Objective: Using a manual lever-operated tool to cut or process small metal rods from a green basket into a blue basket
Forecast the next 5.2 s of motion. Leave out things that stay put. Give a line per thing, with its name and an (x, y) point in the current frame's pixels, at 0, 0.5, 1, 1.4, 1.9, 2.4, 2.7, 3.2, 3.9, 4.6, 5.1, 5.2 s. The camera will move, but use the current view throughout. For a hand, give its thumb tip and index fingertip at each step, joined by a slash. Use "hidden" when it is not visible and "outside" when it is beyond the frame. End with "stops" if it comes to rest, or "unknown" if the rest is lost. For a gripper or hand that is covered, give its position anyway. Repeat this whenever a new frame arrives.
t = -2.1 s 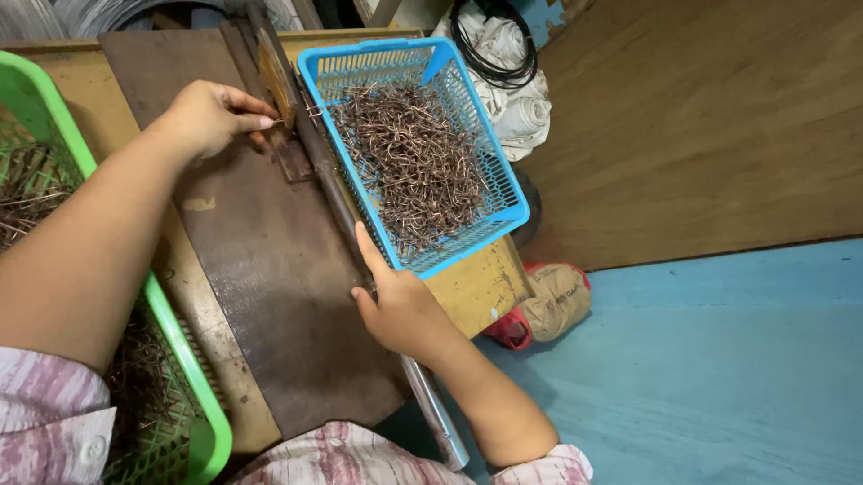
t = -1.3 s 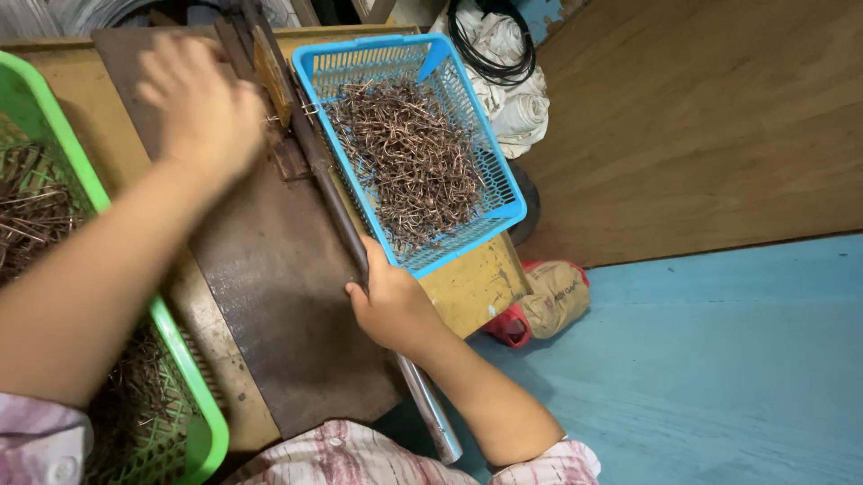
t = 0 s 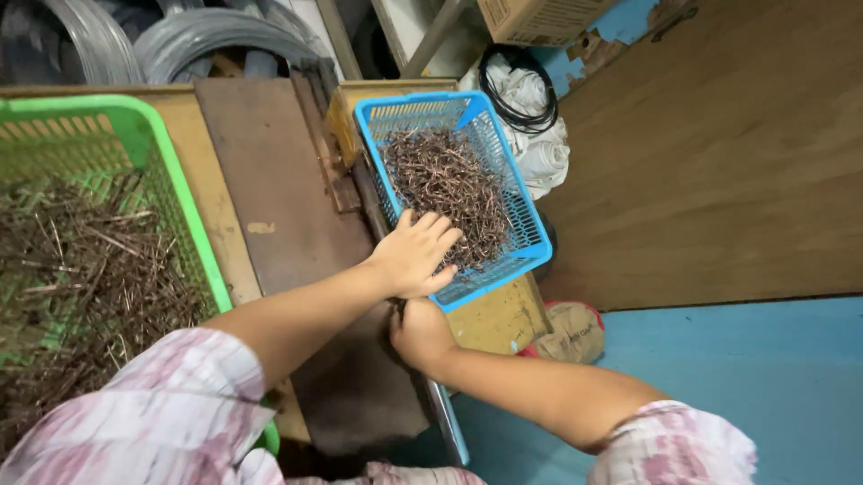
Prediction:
small copper wire piece: hidden hidden hidden hidden hidden hidden hidden hidden hidden (336, 185) (367, 206) (371, 209)
left hand: (457, 272)/(453, 240) (456, 277)/(454, 241) (454, 276)/(450, 242) (458, 277)/(453, 239) (313, 172)/(300, 123) (317, 165)/(314, 159) (316, 163)/(316, 157) (315, 164)/(316, 157) (313, 168)/(317, 160) (304, 200)/(303, 197) (346, 217)/(348, 212) (347, 216)/(350, 215)
right hand: (392, 308)/(401, 318) (392, 310)/(400, 319) (388, 308)/(398, 315) (386, 306)/(399, 313) (389, 316)/(391, 261) (383, 320)/(389, 261) (388, 322)/(389, 259) (390, 319)/(394, 261) (386, 325)/(393, 260) (393, 316)/(403, 258) (391, 310)/(404, 257) (391, 309)/(402, 257)

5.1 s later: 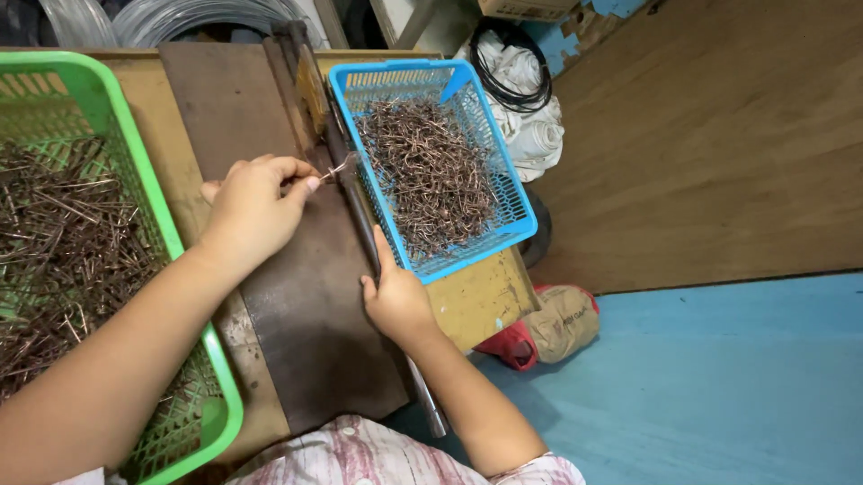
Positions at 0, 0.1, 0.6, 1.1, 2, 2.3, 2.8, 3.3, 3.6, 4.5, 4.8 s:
long metal lever handle: (361, 218) (361, 218) (362, 217) (363, 224) (377, 240) (377, 227) (377, 229) (369, 224) stops
left hand: (311, 183)/(315, 178) (312, 181)/(316, 181) (252, 222)/(247, 228) (330, 224)/(246, 107) (162, 277)/(62, 227) (166, 292)/(60, 210) (95, 297)/(67, 243) (90, 285)/(64, 242) (65, 279)/(65, 228) (75, 225)/(102, 225) (45, 212)/(72, 203)

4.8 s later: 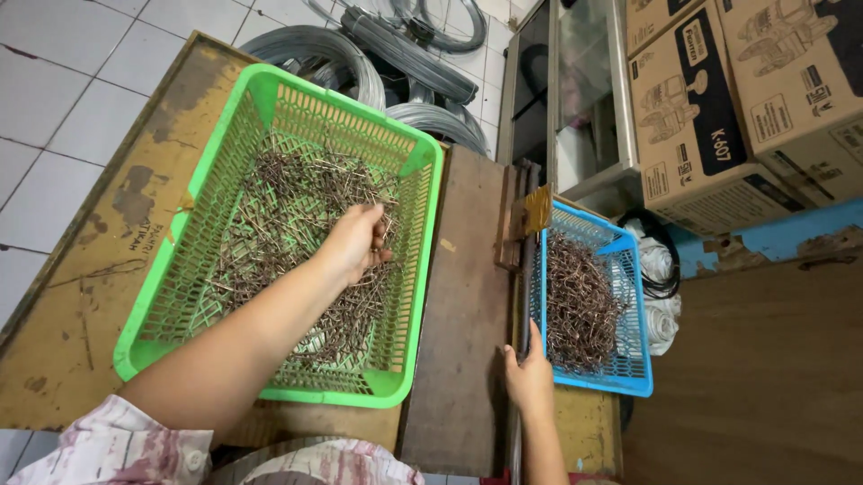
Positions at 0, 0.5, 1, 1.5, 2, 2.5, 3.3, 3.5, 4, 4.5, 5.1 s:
long metal lever handle: (522, 314) (523, 316) (525, 314) (521, 314) (521, 320) (545, 311) (534, 308) (532, 309) (527, 309) stops
small copper wire piece: hidden (399, 223) (404, 216) (427, 215) (482, 226) (493, 223) (509, 226) (508, 226) (508, 227) (511, 227) (520, 229)
left hand: (379, 209)/(384, 209) (403, 232)/(408, 221) (407, 227)/(411, 226) (413, 238)/(416, 225) (456, 234)/(464, 230) (470, 220)/(474, 220) (491, 226)/(500, 219) (490, 226)/(499, 219) (492, 228)/(501, 220) (494, 227)/(501, 220) (574, 334)/(581, 303)
right hand: (510, 349)/(530, 322) (511, 350)/(530, 323) (511, 349)/(532, 323) (504, 348)/(532, 315) (503, 356)/(529, 317) (524, 356)/(548, 312) (516, 347)/(543, 307) (514, 347)/(542, 308) (510, 348)/(537, 310) (510, 348)/(536, 310) (503, 351)/(524, 342)

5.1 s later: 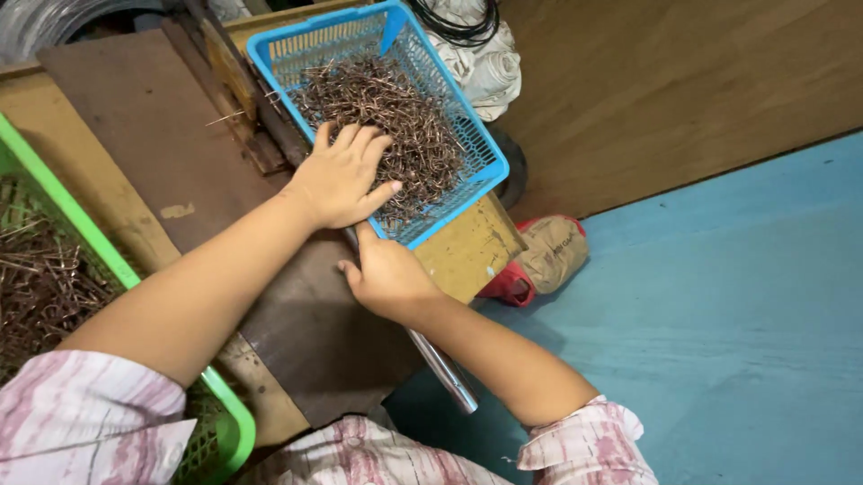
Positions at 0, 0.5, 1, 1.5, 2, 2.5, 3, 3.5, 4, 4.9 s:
left hand: (398, 186)/(386, 140) (398, 187)/(388, 143) (395, 194)/(390, 152) (396, 196)/(395, 155) (399, 197)/(394, 158) (377, 172)/(357, 142) (184, 110)/(158, 63) (194, 101)/(159, 79) (216, 105)/(195, 118) (226, 123)/(218, 118)
right hand: (342, 266)/(361, 233) (344, 267)/(359, 237) (353, 268)/(360, 238) (359, 268)/(363, 238) (358, 266)/(362, 237) (349, 260)/(358, 232) (342, 269)/(341, 210) (346, 269)/(340, 212) stops

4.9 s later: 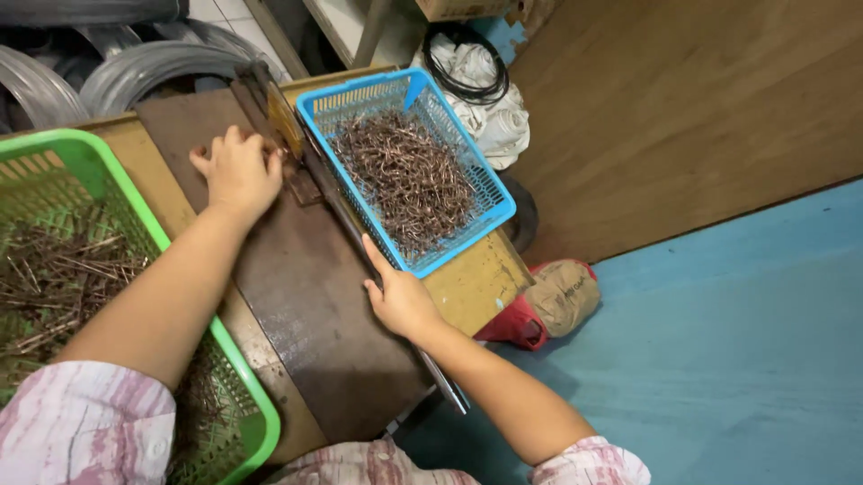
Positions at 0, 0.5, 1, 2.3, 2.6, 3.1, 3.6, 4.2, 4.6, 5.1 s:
long metal lever handle: (356, 236) (356, 236) (357, 235) (366, 224) (372, 221) (356, 233) (355, 236) (357, 233) (352, 228) (354, 235)
small copper wire piece: hidden hidden hidden (292, 168) (307, 198) (301, 188) (308, 197) hidden hidden hidden
left hand: (273, 160)/(267, 157) (275, 159)/(269, 154) (277, 156)/(270, 152) (251, 183)/(273, 178) (279, 186)/(285, 192) (283, 225)/(293, 215) (290, 234)/(295, 222) (347, 220)/(285, 111) (328, 274)/(302, 193) (218, 265)/(200, 225)
right hand: (368, 288)/(365, 237) (366, 289)/(364, 237) (367, 284)/(364, 237) (375, 275)/(371, 215) (378, 271)/(373, 209) (370, 284)/(368, 233) stops

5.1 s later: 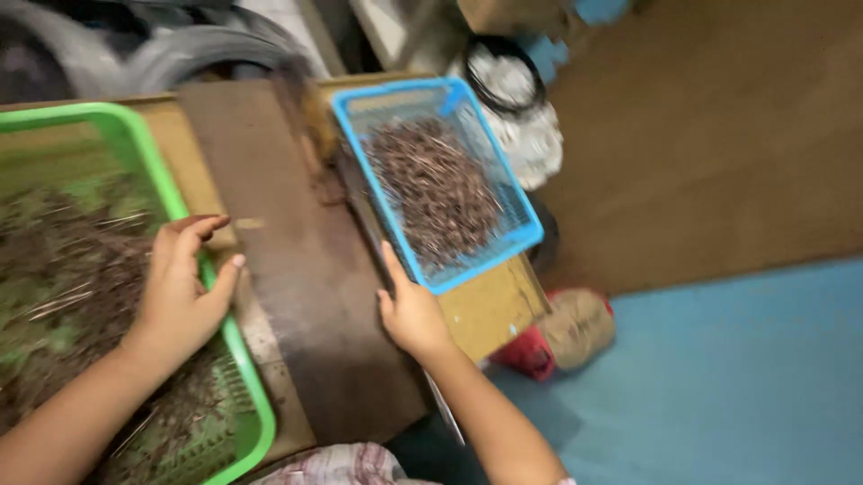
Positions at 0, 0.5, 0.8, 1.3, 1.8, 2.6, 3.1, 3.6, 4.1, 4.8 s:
left hand: (233, 262)/(221, 219) (185, 324)/(116, 279) (178, 331)/(97, 267) (212, 359)/(125, 278) (203, 358)/(137, 282) (192, 340)/(159, 271) (191, 326)/(122, 280) (180, 306)/(149, 302) (144, 291)/(120, 278) (137, 310)/(141, 303)

